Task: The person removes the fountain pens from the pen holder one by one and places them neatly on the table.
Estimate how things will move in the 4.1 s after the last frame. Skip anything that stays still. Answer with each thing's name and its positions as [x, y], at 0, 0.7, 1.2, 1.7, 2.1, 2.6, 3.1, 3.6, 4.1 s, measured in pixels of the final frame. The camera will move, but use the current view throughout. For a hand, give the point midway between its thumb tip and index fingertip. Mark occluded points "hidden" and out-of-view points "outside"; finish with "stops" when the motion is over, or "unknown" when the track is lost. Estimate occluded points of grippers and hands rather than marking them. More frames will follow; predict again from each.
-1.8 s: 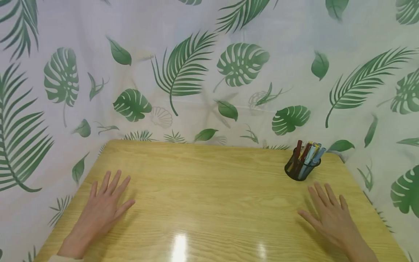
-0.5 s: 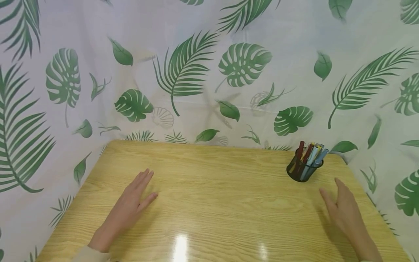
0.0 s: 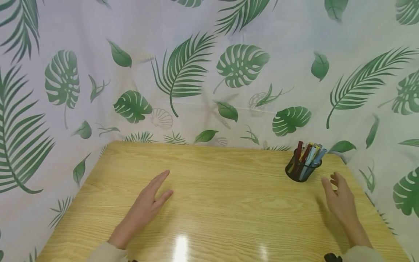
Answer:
black mesh pen holder: [301, 168] [301, 168] [300, 168] [295, 169] [285, 172] [277, 178] [267, 183] [259, 186] [251, 187]
blue fountain pen: [314, 164] [314, 164] [314, 164] [308, 164] [298, 167] [290, 172] [280, 175] [271, 177] [264, 176]
left hand: [181, 176] [192, 176] [205, 175] [219, 175] [231, 175] [243, 173] [251, 170] [253, 168] [250, 168]
right hand: [327, 171] [324, 159] [318, 157] [312, 156] [305, 158] [296, 162] [285, 165] [276, 167] [266, 170]

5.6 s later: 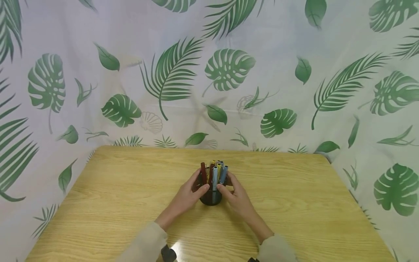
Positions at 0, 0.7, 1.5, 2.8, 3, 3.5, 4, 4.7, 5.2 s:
black mesh pen holder: [211, 191] [196, 195] [184, 199] stops
blue fountain pen: [223, 179] [206, 183] [193, 187] [194, 186] [194, 185] [196, 183] [200, 181] [210, 178] [228, 177]
yellow fountain pen: [219, 175] [202, 178] [190, 183] stops
left hand: [212, 171] [198, 176] [187, 179] stops
right hand: [225, 173] [210, 177] [198, 180] [201, 175] [201, 173] [206, 169] [215, 169] [225, 168] [240, 165]

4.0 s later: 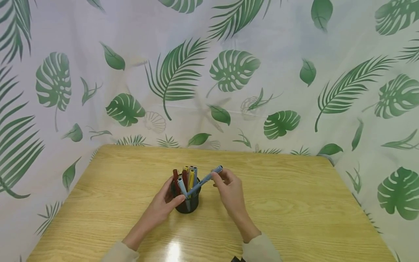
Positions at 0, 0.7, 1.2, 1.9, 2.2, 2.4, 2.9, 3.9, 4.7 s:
blue fountain pen: [204, 181] [211, 178] [225, 177] [252, 179] [254, 183] [251, 185] [241, 190] [222, 201] [216, 206]
right hand: [218, 169] [228, 169] [243, 166] [266, 167] [266, 170] [263, 172] [253, 174] [234, 183] [228, 184]

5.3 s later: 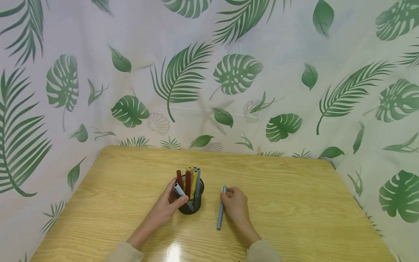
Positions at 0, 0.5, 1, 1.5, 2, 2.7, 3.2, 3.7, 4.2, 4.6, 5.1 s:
blue fountain pen: [198, 186] [198, 186] [198, 186] [198, 186] [198, 186] [197, 186] [197, 186] [202, 181] [211, 176] [226, 173] [251, 174]
right hand: [229, 187] [229, 188] [228, 187] [218, 177] [210, 173] [203, 173] [203, 172] [213, 168] [225, 165] [239, 162] [262, 162]

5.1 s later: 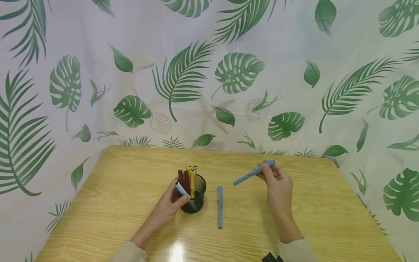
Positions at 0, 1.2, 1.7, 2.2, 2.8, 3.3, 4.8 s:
blue fountain pen: [253, 172] [268, 186] [261, 191] [251, 195] [239, 202] [234, 205] [231, 207]
right hand: [264, 161] [274, 170] [266, 175] [258, 178] [247, 181] [242, 184] [238, 186]

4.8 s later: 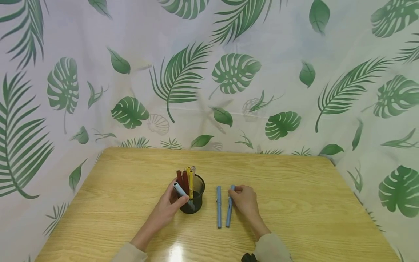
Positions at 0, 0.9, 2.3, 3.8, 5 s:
yellow fountain pen: [191, 185] [191, 185] [191, 185] [199, 183] [224, 173]
right hand: [236, 186] [235, 181] [208, 172] [207, 170] [238, 163]

